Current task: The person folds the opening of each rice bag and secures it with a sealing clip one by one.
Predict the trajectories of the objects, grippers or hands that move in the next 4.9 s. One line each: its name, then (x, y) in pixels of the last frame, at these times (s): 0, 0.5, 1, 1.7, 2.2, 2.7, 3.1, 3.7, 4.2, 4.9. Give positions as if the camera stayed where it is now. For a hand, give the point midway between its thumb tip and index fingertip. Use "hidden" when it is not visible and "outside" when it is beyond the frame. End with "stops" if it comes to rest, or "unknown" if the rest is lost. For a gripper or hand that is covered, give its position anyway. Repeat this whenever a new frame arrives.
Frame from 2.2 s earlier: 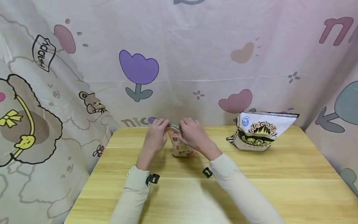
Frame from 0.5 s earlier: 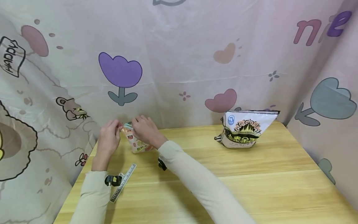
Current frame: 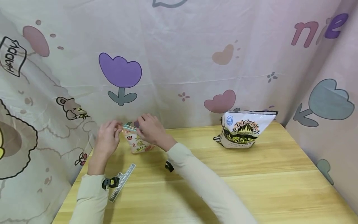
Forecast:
left hand: (116, 128) (131, 127) (150, 130) (185, 134) (213, 132) (233, 118) (240, 115) (238, 116) (238, 117) (227, 123)
right hand: (133, 126) (153, 128) (171, 130) (214, 133) (246, 129) (262, 119) (259, 114) (255, 114) (256, 117) (246, 119)

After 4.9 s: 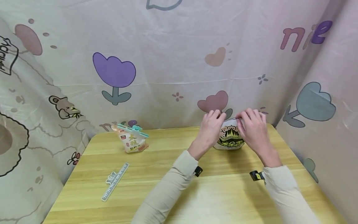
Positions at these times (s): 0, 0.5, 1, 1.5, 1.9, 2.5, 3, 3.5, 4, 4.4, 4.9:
large white, black and gold rice bag: (231, 134) (216, 138) (200, 143) (184, 148) (177, 150) stops
left hand: (219, 123) (202, 130) (184, 134) (170, 137) (163, 138) (162, 134) (155, 135) (156, 137) (156, 140) (158, 145) (163, 138)
right hand: (236, 119) (220, 124) (205, 130) (188, 135) (179, 137) (182, 133) (184, 131) (168, 135) (166, 134) (168, 132) (173, 132)

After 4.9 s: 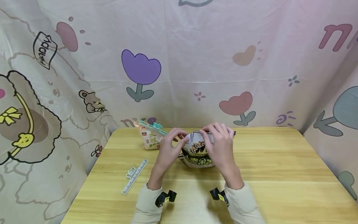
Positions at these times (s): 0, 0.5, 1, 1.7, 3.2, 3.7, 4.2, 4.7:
left hand: (185, 137) (185, 137) (186, 138) (185, 140) (181, 140) (185, 139) (179, 143) (176, 144)
right hand: (197, 132) (190, 135) stops

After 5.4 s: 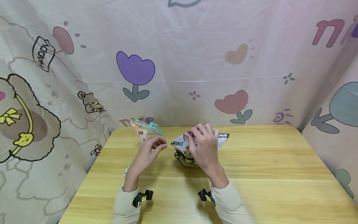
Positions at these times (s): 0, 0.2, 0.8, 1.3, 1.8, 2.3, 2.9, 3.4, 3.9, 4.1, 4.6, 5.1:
left hand: (162, 146) (155, 147) (137, 151) (129, 156) (128, 159) (126, 164) (124, 168) (123, 169) (123, 168) (123, 168) (125, 166) (127, 168)

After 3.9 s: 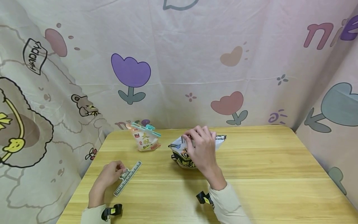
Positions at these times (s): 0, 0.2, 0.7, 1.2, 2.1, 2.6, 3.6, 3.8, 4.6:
long white sealing clip: (128, 178) (126, 177) (127, 177) (127, 177) (138, 158) (144, 151) (154, 141) (156, 140) (158, 139)
left hand: (119, 172) (119, 171) (121, 170) (123, 172) (131, 156) (135, 148) (148, 140) (150, 138) (153, 138)

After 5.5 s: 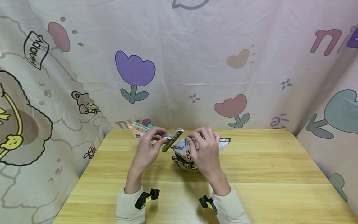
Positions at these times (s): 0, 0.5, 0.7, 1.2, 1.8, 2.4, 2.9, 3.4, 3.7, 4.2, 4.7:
long white sealing clip: (172, 139) (175, 139) (174, 138) (176, 139) (175, 139) (178, 140) (179, 141) (182, 141) stops
left hand: (163, 137) (167, 136) (166, 135) (167, 136) (166, 136) (169, 138) (171, 138) (174, 138) stops
right hand: (183, 139) (184, 138) (184, 138) (183, 138) (184, 138) (186, 138) (196, 141) stops

